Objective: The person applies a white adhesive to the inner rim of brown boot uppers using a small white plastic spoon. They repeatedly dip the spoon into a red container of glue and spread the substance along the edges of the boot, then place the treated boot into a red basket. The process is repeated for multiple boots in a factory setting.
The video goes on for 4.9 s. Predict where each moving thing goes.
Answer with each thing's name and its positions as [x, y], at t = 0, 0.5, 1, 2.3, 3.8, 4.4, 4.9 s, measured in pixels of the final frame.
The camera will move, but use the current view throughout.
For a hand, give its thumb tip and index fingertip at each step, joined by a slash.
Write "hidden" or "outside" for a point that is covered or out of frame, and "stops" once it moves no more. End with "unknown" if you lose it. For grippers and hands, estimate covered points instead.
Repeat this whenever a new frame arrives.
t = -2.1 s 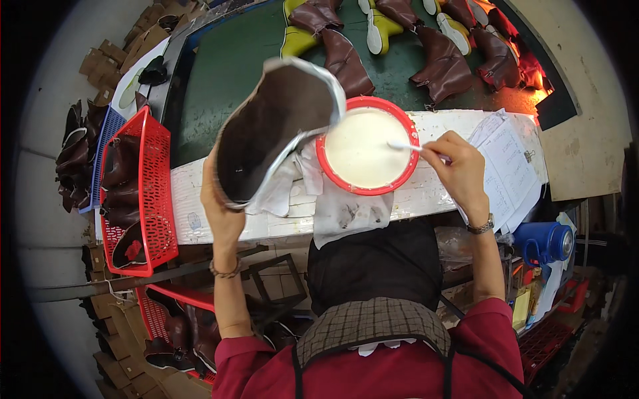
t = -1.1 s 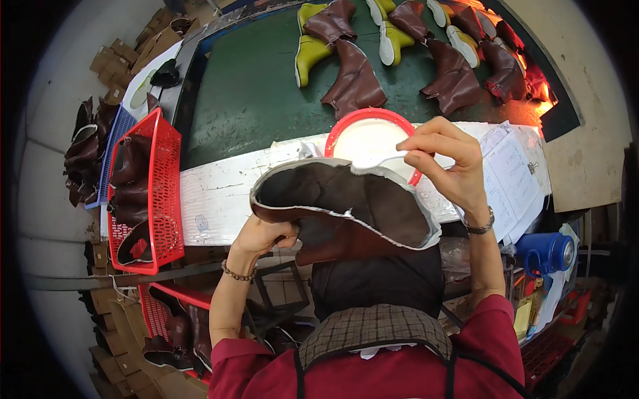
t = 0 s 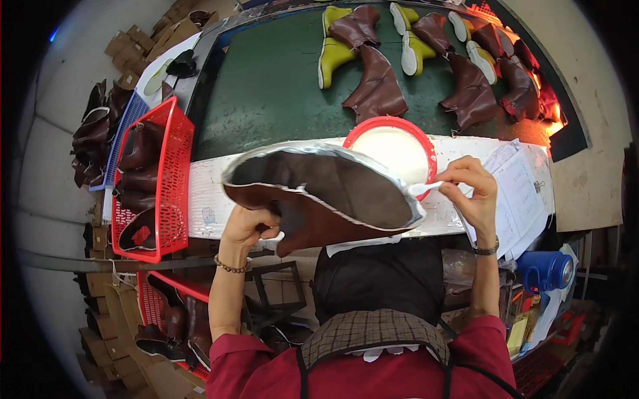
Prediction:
small white plastic spoon: [431, 187] [362, 171] [463, 135] [457, 145] [416, 156] [387, 180] [375, 163]
brown boot upper: [319, 198] [380, 249] [269, 125] [294, 100] stops
brown boot upper: hidden hidden hidden [152, 280] [286, 222] [291, 196] [315, 245]
left hand: [272, 220]/[275, 204] [324, 253]/[343, 243] [260, 155]/[251, 136] [206, 293]/[197, 270] [258, 207]/[254, 168] [261, 193]/[255, 158] [288, 217]/[302, 175]
right hand: [436, 185]/[437, 174] [387, 167]/[386, 154] [461, 149]/[458, 143] [457, 158]/[452, 161] [426, 163]/[425, 151] [400, 183]/[401, 170] [387, 164]/[386, 155]

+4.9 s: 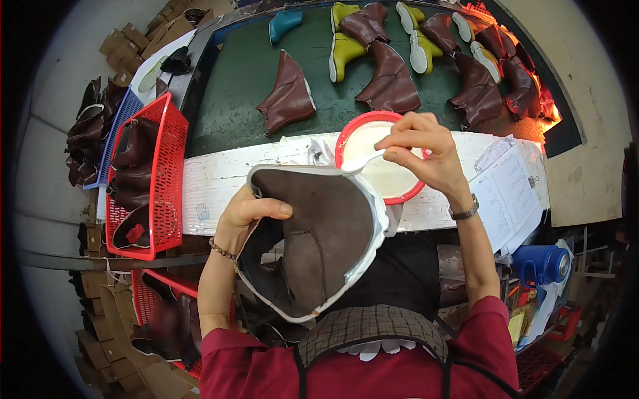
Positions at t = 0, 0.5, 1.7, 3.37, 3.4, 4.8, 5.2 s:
small white plastic spoon: [371, 157] [425, 163] [410, 145] [403, 171] [401, 168] [444, 149] [434, 167]
brown boot upper: [312, 239] [269, 159] [334, 163] [311, 194] [314, 197] [259, 119] [267, 31]
left hand: [285, 210]/[298, 169] [265, 172]/[239, 145] [300, 206]/[278, 188] [259, 199]/[257, 178] [264, 201]/[263, 180] [249, 164]/[245, 154] [263, 46]/[260, 45]
right hand: [384, 157]/[383, 148] [435, 166]/[439, 162] [423, 157]/[424, 147] [416, 175]/[418, 164] [414, 172]/[415, 161] [450, 153]/[447, 153] [444, 167]/[439, 169]

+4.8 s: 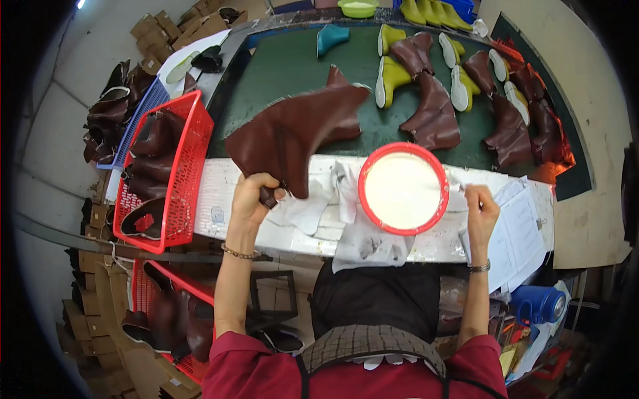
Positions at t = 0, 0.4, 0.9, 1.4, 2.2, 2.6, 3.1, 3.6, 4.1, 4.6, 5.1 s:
small white plastic spoon: [461, 187] [449, 202] [456, 210] [454, 198] [446, 204] [440, 210] [399, 187] [392, 195] [438, 197] [444, 203] [405, 204]
brown boot upper: [290, 135] [303, 45] [342, 48] stops
brown boot upper: [144, 218] [144, 218] [144, 218] [153, 220] [299, 200] [280, 194] [332, 242] [329, 208] [291, 174] [292, 173] [358, 169]
left hand: [273, 177]/[270, 167] [298, 59]/[294, 57] [306, 69]/[292, 50] [160, 222]/[149, 206] [286, 208]/[273, 190] [276, 186]/[270, 164] [317, 219]/[324, 192] [308, 187]/[308, 168] [295, 177]/[263, 140] [272, 217]/[265, 176] [326, 215]/[306, 189]
right hand: [466, 191]/[464, 191] [459, 203]/[454, 205] [463, 209]/[456, 209] [463, 200]/[458, 209] [457, 211]/[460, 206] [453, 218]/[455, 213] [411, 193]/[414, 182] [403, 203]/[404, 194] [449, 202]/[451, 198] [456, 213]/[458, 209] [418, 212]/[418, 205]

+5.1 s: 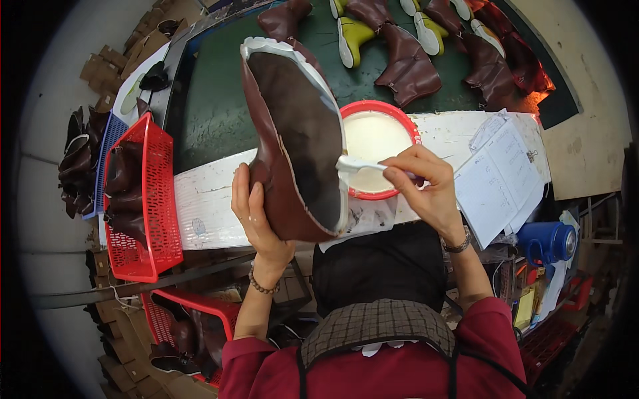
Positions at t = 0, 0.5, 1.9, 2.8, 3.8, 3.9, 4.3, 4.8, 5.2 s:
small white plastic spoon: [371, 166] [374, 149] [383, 135] [390, 146] [429, 139] [432, 138] [435, 135] [429, 146] [421, 144]
brown boot upper: [295, 145] [298, 129] [314, 187] [321, 191] [226, 97] [238, 96] stops
brown boot upper: hidden hidden hidden hidden [200, 342] [200, 342] [200, 342] [200, 351] [138, 259]
left hand: [291, 199]/[256, 180] [297, 186]/[253, 163] [258, 204]/[255, 176] [259, 212]/[260, 184] [231, 123]/[221, 106] [249, 126]/[230, 109] [192, 310]/[176, 312] [185, 358]/[185, 353] [148, 285]/[149, 283]
right hand: [388, 172]/[386, 163] [394, 154]/[393, 139] [402, 139]/[401, 130] [405, 147]/[405, 136] [438, 147]/[434, 145] [442, 146]/[439, 145] [440, 144]/[438, 144] [436, 153]/[434, 149] [434, 152]/[433, 146]

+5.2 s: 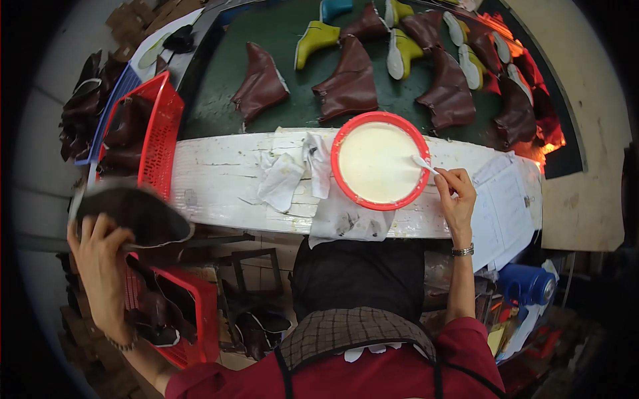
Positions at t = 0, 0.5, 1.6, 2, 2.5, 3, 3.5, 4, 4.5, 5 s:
small white plastic spoon: [427, 167] [421, 178] [376, 158] [378, 167] [377, 150] [407, 165] [426, 176] [397, 179] [392, 161] [370, 210]
brown boot upper: [132, 214] [264, 138] [297, 219] [302, 225] [297, 182] [256, 155] [252, 166] [305, 150] [302, 124] [209, 148]
left hand: [127, 245]/[128, 244] [253, 143]/[268, 116] [277, 198]/[285, 178] [284, 205]/[294, 178] [275, 170]/[277, 152] [239, 156]/[229, 135] [254, 220]/[229, 167] [289, 219]/[267, 163] [310, 215]/[263, 160] [294, 173]/[242, 140]
right hand: [439, 178]/[438, 172] [437, 188]/[439, 185] [394, 161]/[394, 149] [397, 169]/[396, 157] [393, 156]/[396, 145] [415, 174]/[419, 168] [434, 186]/[437, 184] [415, 186]/[415, 179] [408, 170]/[415, 156] [385, 215]/[393, 199]

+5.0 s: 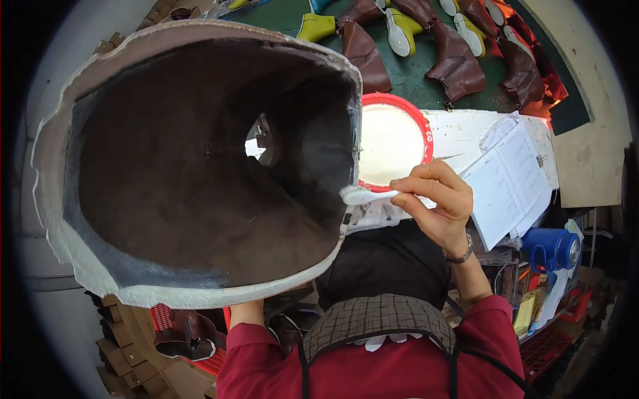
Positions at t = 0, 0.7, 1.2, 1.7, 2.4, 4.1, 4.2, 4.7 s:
small white plastic spoon: [377, 196] [425, 155] [409, 157] [399, 166] [355, 140] [442, 168] [443, 175] [451, 171]
brown boot upper: [205, 165] [239, 106] [315, 206] [320, 210] [337, 220] outside outside [281, 17]
left hand: [301, 170]/[242, 149] [275, 178]/[227, 139] [254, 230]/[258, 175] [264, 212]/[271, 160] [277, 203]/[289, 155] [255, 11]/[262, 6] [271, 9]/[275, 9] [210, 40]/[201, 22]
right hand: [394, 198]/[399, 181] [439, 160]/[442, 154] [428, 154]/[424, 147] [410, 163]/[409, 151] [389, 137]/[384, 125] [447, 171]/[448, 165] [445, 175]/[447, 169] [450, 171]/[452, 169]

